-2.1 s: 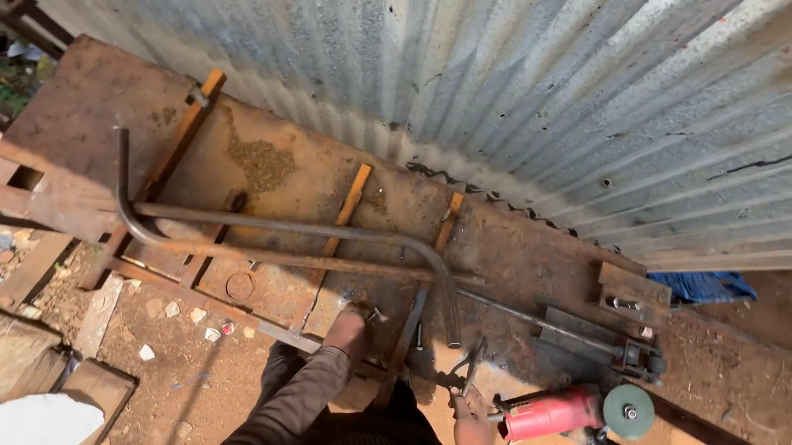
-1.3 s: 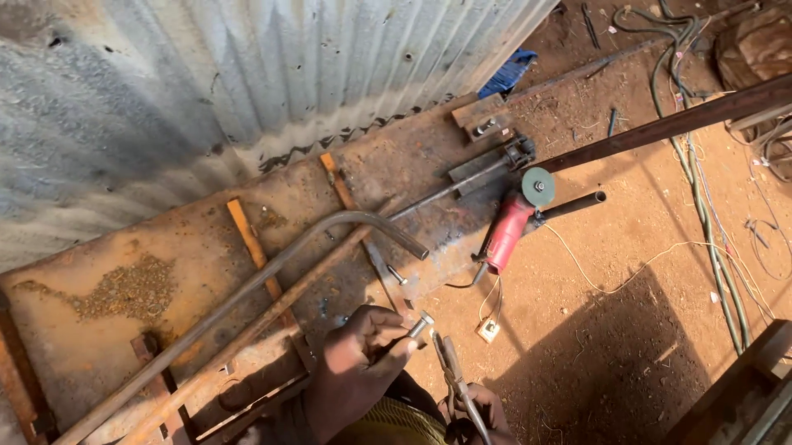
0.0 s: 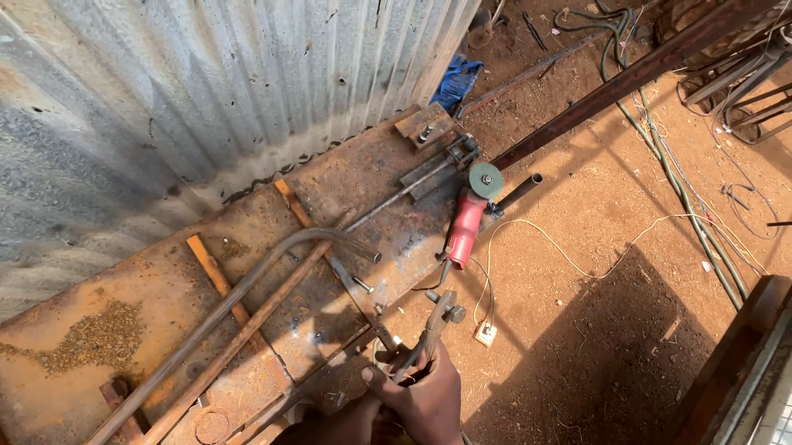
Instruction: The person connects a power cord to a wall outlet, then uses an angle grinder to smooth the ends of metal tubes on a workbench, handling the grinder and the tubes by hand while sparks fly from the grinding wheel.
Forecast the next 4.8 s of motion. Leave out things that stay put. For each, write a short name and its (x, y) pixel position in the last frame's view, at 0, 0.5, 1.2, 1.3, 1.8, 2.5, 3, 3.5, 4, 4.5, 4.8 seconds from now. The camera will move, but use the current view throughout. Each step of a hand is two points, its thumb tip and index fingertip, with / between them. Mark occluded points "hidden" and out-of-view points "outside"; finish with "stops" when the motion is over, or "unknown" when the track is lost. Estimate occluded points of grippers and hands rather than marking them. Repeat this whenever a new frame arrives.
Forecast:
silver hex bolt: (445, 305) (383, 321) (399, 293) (409, 297) (395, 265) (384, 269) (378, 271) (393, 279) (421, 295) (388, 328) (382, 351)
metal pliers: (427, 340) (375, 356) (393, 328) (403, 328) (389, 290) (373, 290) (367, 292) (380, 304) (417, 325) (386, 364) (381, 387)
left hand: (389, 389)/(393, 378) (375, 422)/(360, 386) (395, 394)/(384, 352) (399, 392)/(383, 349) (378, 370)/(363, 359) (334, 373)/(330, 361) (333, 375)/(329, 360) (364, 373)/(347, 348) (411, 379)/(412, 362) (409, 399)/(396, 389) (396, 424)/(385, 417)
right hand: (368, 371)/(405, 356) (336, 384)/(346, 387) (393, 354)/(371, 338) (382, 345)/(371, 347) (392, 296)/(382, 301) (365, 294)/(361, 289) (354, 297)/(360, 295) (358, 313)/(360, 316) (396, 355)/(382, 353) (454, 266)/(466, 265) (454, 240)/(478, 240)

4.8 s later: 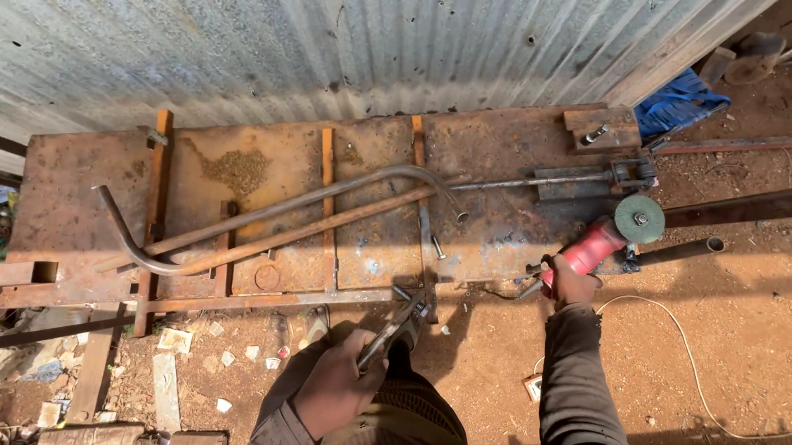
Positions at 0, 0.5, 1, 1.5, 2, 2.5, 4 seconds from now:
silver hex bolt: (410, 299) (360, 325) (366, 404) (414, 412) (429, 328) (432, 308) (437, 302)
metal pliers: (390, 329) (333, 351) (332, 416) (380, 423) (404, 338) (408, 314) (415, 291)
red angle grinder: (594, 246) (529, 431) outside outside outside (441, 403) (412, 347)
left hand: (383, 368)/(377, 355) (307, 403)/(311, 366) outside outside (387, 356)/(392, 346) (392, 328)/(388, 319) (405, 269)/(394, 273)
right hand: (554, 258)/(582, 275) (522, 440)/(532, 392) outside outside outside/(521, 440) (417, 425)/(441, 411) (382, 369)/(408, 368)

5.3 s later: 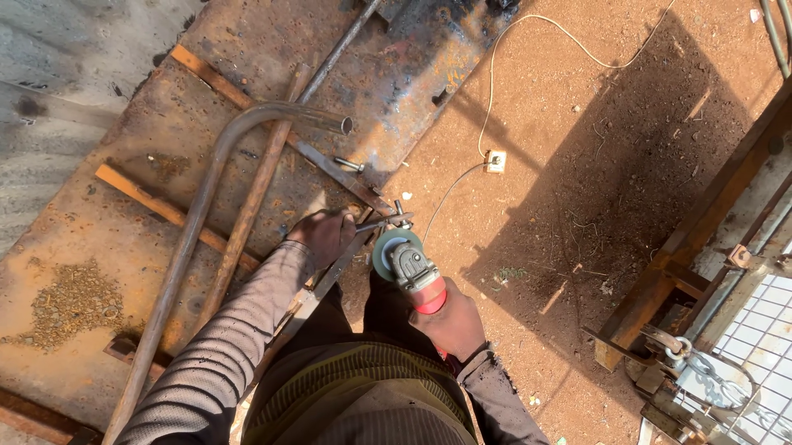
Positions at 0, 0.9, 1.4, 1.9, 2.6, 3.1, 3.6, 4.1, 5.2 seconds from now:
red angle grinder: (426, 292) (426, 288) (435, 291) (434, 290) (435, 286) (434, 284) (439, 285) (446, 283) (447, 291)
left hand: (351, 220)/(340, 233) (348, 222)/(340, 229) (346, 233)/(341, 232) (315, 213)/(332, 206) (346, 231)/(339, 240) (342, 210)/(348, 223) (349, 222)/(347, 239) (348, 225)/(342, 235) (334, 236)/(335, 231)
right hand: (412, 316)/(428, 286) (415, 312)/(434, 282) (423, 314)/(437, 284) (424, 313)/(437, 284) (423, 315)/(436, 285) (424, 311)/(438, 281) (427, 311)/(439, 283) (435, 310)/(443, 286) (433, 309)/(437, 287)

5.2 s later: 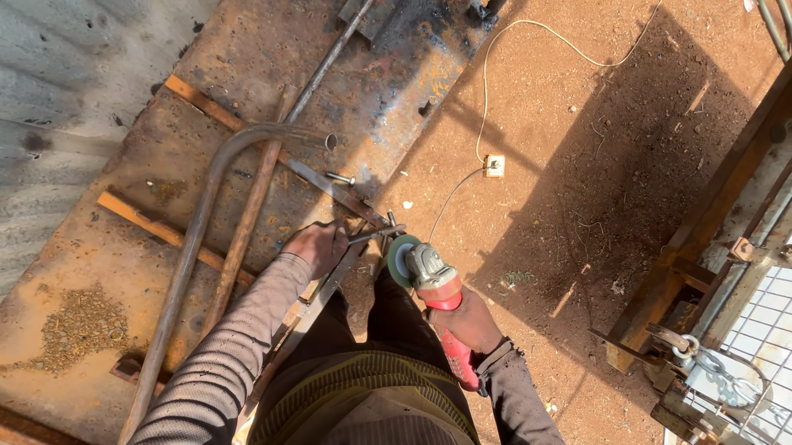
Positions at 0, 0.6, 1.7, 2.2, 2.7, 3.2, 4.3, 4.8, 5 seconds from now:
metal pliers: (368, 236) (380, 229) stops
red angle grinder: (442, 298) (455, 306) (431, 308) (428, 309) (429, 309) (425, 309) (436, 306) (427, 306) (426, 305)
left hand: (332, 249)/(333, 244) (374, 235)/(358, 233) (370, 258)/(373, 241) (371, 246)/(365, 252) (378, 246)/(370, 249) (369, 250)/(379, 229) (388, 233)/(372, 262) (382, 243)/(371, 262) (383, 243)/(370, 265)
right hand: (429, 317)/(432, 294) (440, 331)/(457, 304) (419, 335)/(438, 301) (416, 336)/(434, 305) (418, 337)/(433, 303) (416, 336)/(430, 303) (426, 332)/(442, 301) (419, 332)/(433, 298) (417, 331)/(431, 299)

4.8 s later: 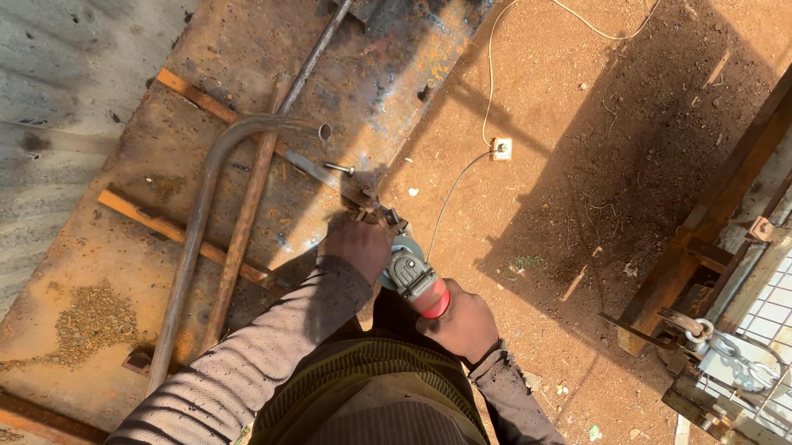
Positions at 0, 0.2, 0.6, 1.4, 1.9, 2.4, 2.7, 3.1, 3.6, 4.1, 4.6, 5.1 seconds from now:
metal pliers: (380, 216) (380, 216) (379, 217) (377, 219) (378, 220) (376, 220) (375, 220) (375, 221) (375, 225) (371, 228) stops
red angle grinder: (429, 297) (428, 296) (429, 295) (432, 294) (438, 293) (443, 291) (441, 292) (445, 289) (461, 290) (447, 294) (455, 314) (435, 302)
left hand: (382, 234)/(372, 253) (383, 234)/(371, 256) (382, 237)/(370, 256) (385, 231)/(371, 251) (384, 233)/(369, 248) (384, 237)/(366, 250) (386, 233)/(365, 254) (385, 235)/(363, 255) (378, 248)/(356, 254) (356, 256)/(355, 243) (354, 239)/(336, 255) (355, 238)/(336, 257)
right hand: (421, 323)/(435, 289) (419, 323)/(433, 290) (420, 322)/(433, 288) (425, 324)/(438, 290) (430, 323)/(445, 288) (436, 320)/(448, 290) (434, 321)/(447, 291) (438, 322)/(450, 290) (453, 319)/(463, 298) (438, 313)/(439, 289) (447, 301)/(438, 305) (422, 323)/(424, 305)

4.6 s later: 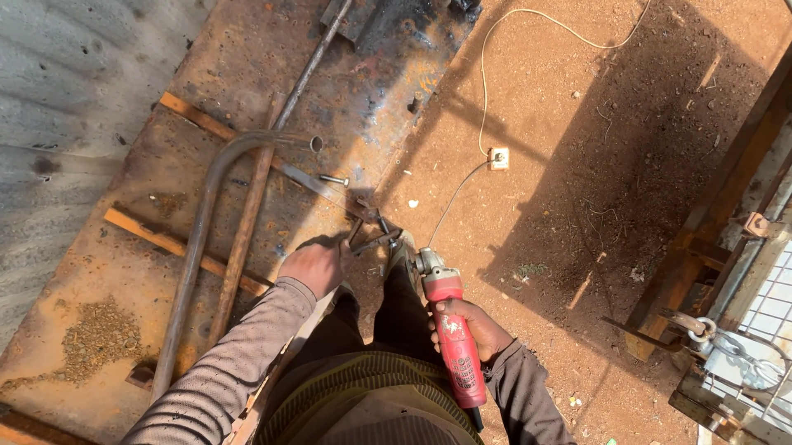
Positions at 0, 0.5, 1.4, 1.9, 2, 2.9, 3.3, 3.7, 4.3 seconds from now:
red angle grinder: (450, 319) (429, 308) (445, 323) (417, 306) (419, 312) (436, 298) (453, 320) (470, 333) (476, 341)
left hand: (348, 248)/(332, 265) (349, 247)/(331, 266) (346, 251)/(330, 260) (351, 246)/(333, 266) (353, 264)/(341, 256) (374, 268)/(359, 265) (361, 262)/(343, 281) (354, 257)/(354, 253) (356, 267)/(363, 240)
right hand: (441, 306)/(434, 311) (417, 328)/(419, 311) (432, 313)/(429, 313) (406, 332)/(426, 300) (407, 336)/(429, 305) (425, 323)/(441, 301) (439, 306)/(437, 311) (459, 320)/(454, 323) (466, 329)/(461, 327)

